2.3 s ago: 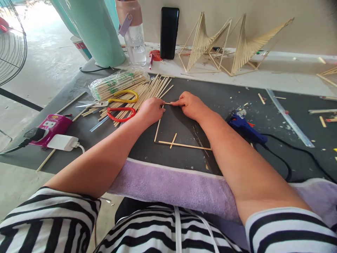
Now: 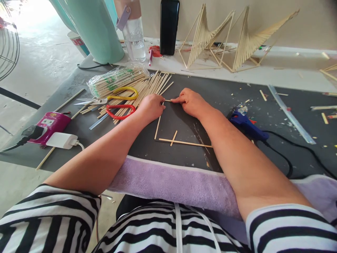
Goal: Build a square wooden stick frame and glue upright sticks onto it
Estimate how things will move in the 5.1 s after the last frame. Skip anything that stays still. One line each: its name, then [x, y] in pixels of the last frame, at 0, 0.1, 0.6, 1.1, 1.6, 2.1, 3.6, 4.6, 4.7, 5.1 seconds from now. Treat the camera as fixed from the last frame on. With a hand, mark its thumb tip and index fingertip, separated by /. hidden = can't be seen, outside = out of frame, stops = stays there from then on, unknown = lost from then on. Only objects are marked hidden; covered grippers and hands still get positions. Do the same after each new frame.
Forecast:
short wooden stick: [174, 138] [174, 138] [174, 138] [174, 138] [174, 138] [174, 138] [174, 138] [173, 136] [174, 137] [163, 131]
left hand: [163, 107]/[164, 102] [163, 107]/[164, 102] [164, 107]/[164, 102] [164, 107]/[164, 103] [163, 107]/[163, 102] [164, 107]/[164, 101] [164, 107]/[165, 100] [171, 133]/[173, 134] [170, 133]/[170, 136] [161, 123]/[157, 127]
right hand: [179, 102]/[172, 101] [179, 102]/[171, 101] [179, 102]/[172, 101] [179, 102]/[172, 101] [179, 102]/[172, 101] [176, 103]/[172, 101] [206, 61]/[205, 56] [205, 120]/[203, 116] [212, 117]/[208, 113] [224, 112]/[219, 108]

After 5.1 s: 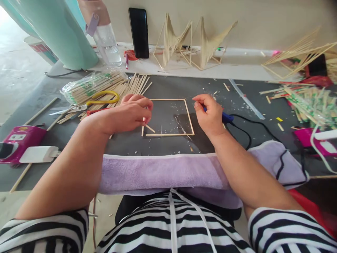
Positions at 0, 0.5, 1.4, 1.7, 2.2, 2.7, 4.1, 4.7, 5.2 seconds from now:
blue hot glue gun: [226, 117] [226, 117] [226, 117] [226, 117] [226, 117] [226, 117] [215, 110] [194, 93] [101, 87]
left hand: [146, 120]/[143, 125] [100, 97]/[101, 94] [139, 131]/[140, 130] [140, 132]/[139, 130] [142, 133]/[141, 130] [142, 133]/[140, 131] [144, 125]/[141, 125] [162, 111]/[167, 113] [132, 96]/[148, 88]
right hand: [197, 103]/[193, 101] [186, 112]/[180, 112] [167, 133]/[161, 134] [167, 133]/[161, 134] [167, 133]/[161, 135] [166, 138]/[162, 136] [219, 115]/[222, 105] [194, 112]/[204, 82] [141, 126]/[141, 77]

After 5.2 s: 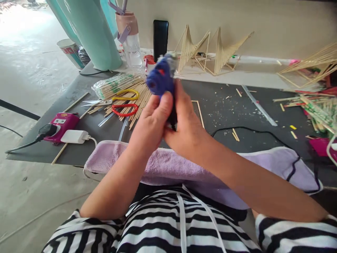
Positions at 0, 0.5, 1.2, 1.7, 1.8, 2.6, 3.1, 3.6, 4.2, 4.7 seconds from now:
blue hot glue gun: [162, 79] [147, 136] [143, 143] stops
left hand: [165, 90]/[176, 85] [147, 138]/[160, 140] [149, 144]/[156, 151] [152, 144]/[156, 152] [152, 144]/[157, 151] [154, 145]/[158, 153] [153, 146]/[156, 154] stops
right hand: [165, 116]/[173, 76] [171, 133]/[170, 132] [174, 131]/[172, 133] stops

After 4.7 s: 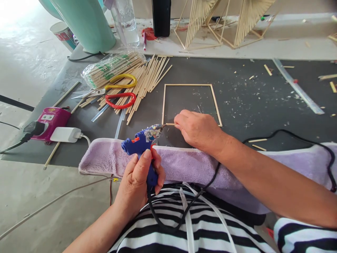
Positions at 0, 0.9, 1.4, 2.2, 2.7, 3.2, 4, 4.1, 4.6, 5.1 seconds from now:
blue hot glue gun: [142, 143] [143, 143] [142, 144] [143, 145] [145, 144] [143, 144] [146, 144] [147, 144] [145, 145] [140, 152]
left hand: [154, 149]/[159, 159] [154, 147]/[159, 158] [153, 148]/[158, 159] [156, 150]/[159, 160] [156, 150]/[160, 159] [157, 149]/[160, 157] [160, 150]/[163, 157] [160, 150]/[163, 158] [161, 151]/[163, 157] [152, 157]/[158, 158]

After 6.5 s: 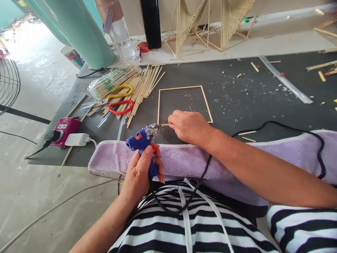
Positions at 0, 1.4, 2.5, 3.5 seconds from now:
blue hot glue gun: [143, 142] hidden [259, 103] [241, 104]
right hand: [173, 124]/[173, 125] [174, 123]/[171, 124] [263, 102]/[253, 109] [176, 124]/[174, 127]

